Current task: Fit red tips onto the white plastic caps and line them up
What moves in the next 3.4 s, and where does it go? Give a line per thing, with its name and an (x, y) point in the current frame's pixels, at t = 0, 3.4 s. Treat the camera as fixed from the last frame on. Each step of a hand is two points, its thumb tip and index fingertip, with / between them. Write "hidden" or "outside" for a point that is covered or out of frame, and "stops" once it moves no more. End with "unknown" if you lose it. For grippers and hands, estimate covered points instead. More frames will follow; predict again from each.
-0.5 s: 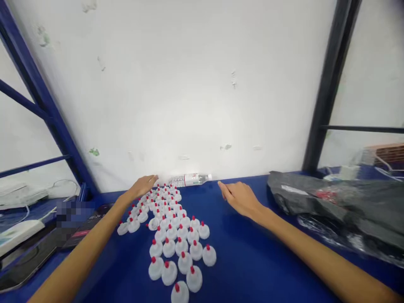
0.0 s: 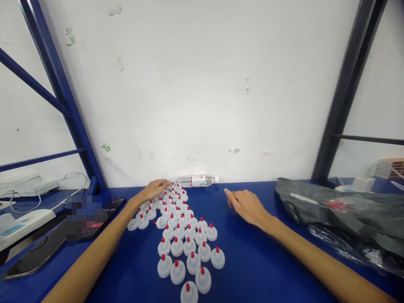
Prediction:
black smartphone: (37, 255) (185, 180)
left hand: (171, 187)/(171, 184) (176, 188)/(186, 159)
right hand: (226, 190)/(233, 210) (258, 166)/(250, 184)

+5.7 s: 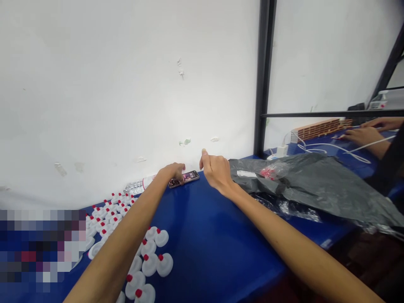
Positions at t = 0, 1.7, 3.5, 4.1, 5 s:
black smartphone: (184, 178) (172, 184) stops
flat black item with red label: (39, 252) (36, 248) (30, 252) stops
pile of white caps with red tips: (123, 236) (123, 236) (116, 257) (110, 263) (130, 249)
left hand: (184, 177)/(183, 172) (85, 205)/(88, 202) (55, 229)/(80, 218) (112, 219)/(129, 210) outside/(146, 281)
right hand: (203, 151)/(202, 170) (185, 170)/(191, 187) (176, 183)/(181, 198) outside/(127, 241) outside/(112, 271)

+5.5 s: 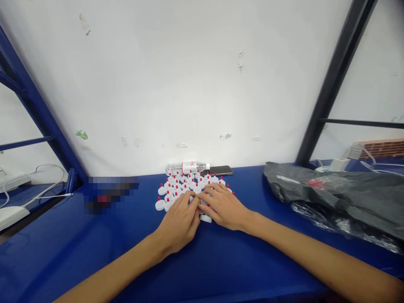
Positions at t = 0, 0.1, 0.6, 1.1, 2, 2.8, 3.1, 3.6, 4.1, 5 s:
pile of white caps with red tips: (194, 193) (194, 193) (195, 194) (195, 195) (194, 198) (195, 198) (196, 198) (196, 198) (196, 199) (203, 201)
left hand: (197, 210)/(203, 206) (198, 209)/(202, 207) (199, 206)/(202, 208) (200, 200)/(202, 203) (202, 203)/(200, 211) (200, 206)/(208, 209) (200, 206)/(207, 210) (201, 207)/(207, 209) (200, 206)/(206, 209) (183, 186)/(182, 183)
right hand: (200, 206)/(196, 199) (200, 204)/(199, 200) (200, 203)/(203, 202) (205, 193)/(201, 197) (205, 196)/(202, 189) (216, 189)/(216, 186) (218, 183)/(221, 190) (219, 175)/(229, 191) (215, 187)/(219, 193) (201, 184)/(200, 178)

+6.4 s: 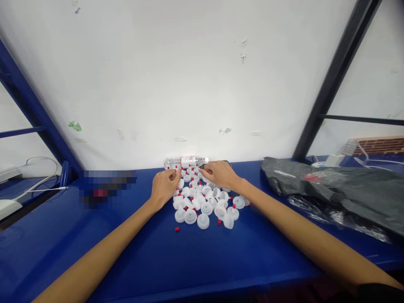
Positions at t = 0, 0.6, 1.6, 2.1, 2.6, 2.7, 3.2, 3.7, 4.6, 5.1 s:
left hand: (180, 170)/(171, 183) (180, 173)/(170, 182) (177, 168)/(173, 184) (172, 166)/(169, 182) (177, 168)/(175, 186) (176, 167)/(177, 184) (172, 168)/(172, 165) (180, 173)/(178, 175) (182, 173)/(178, 175) (180, 174)/(180, 172)
right hand: (201, 170)/(211, 178) (204, 170)/(208, 174) (184, 189)/(185, 186) (183, 180)/(196, 188) (186, 171)/(196, 183) (188, 167)/(193, 178) (186, 180)/(187, 174) (185, 179)/(186, 176) (183, 176)/(194, 173) (188, 171)/(186, 170)

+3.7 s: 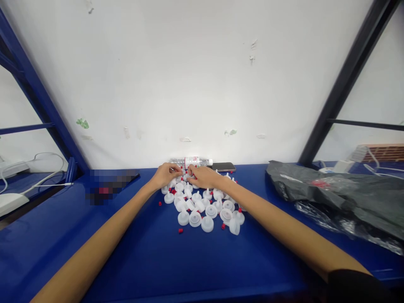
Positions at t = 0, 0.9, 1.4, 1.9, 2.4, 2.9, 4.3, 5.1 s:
left hand: (184, 174)/(182, 175) (186, 174)/(182, 175) (184, 175)/(184, 173) (185, 172)/(183, 173) (180, 170)/(183, 167) (186, 169)/(185, 164) (184, 171)/(189, 171) (184, 171)/(189, 172)
right hand: (189, 179)/(190, 176) (187, 176)/(199, 174) (192, 172)/(191, 170) (192, 169)/(195, 171) (193, 165)/(189, 162) (191, 175)/(190, 173) (199, 176)/(200, 177) (203, 173)/(201, 178)

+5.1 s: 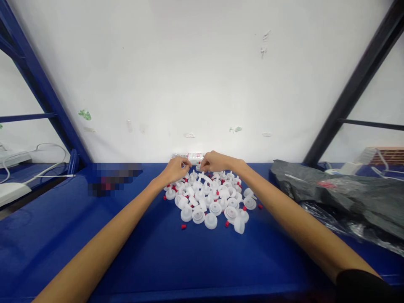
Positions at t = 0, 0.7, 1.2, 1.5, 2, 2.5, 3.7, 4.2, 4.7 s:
left hand: (187, 167)/(192, 168) (199, 161)/(200, 160) (206, 165)/(205, 161) (207, 165)/(205, 161) (203, 161)/(205, 161) (225, 174)/(228, 178) (194, 170)/(195, 173) (187, 179)/(188, 183) (189, 178)/(189, 178)
right hand: (206, 170)/(204, 175) (207, 166)/(201, 167) (216, 150)/(215, 153) (232, 178)/(240, 179) (234, 175)/(246, 183) (236, 178)/(239, 180) (233, 181)/(249, 188) (236, 175)/(244, 181) (255, 217)/(244, 207)

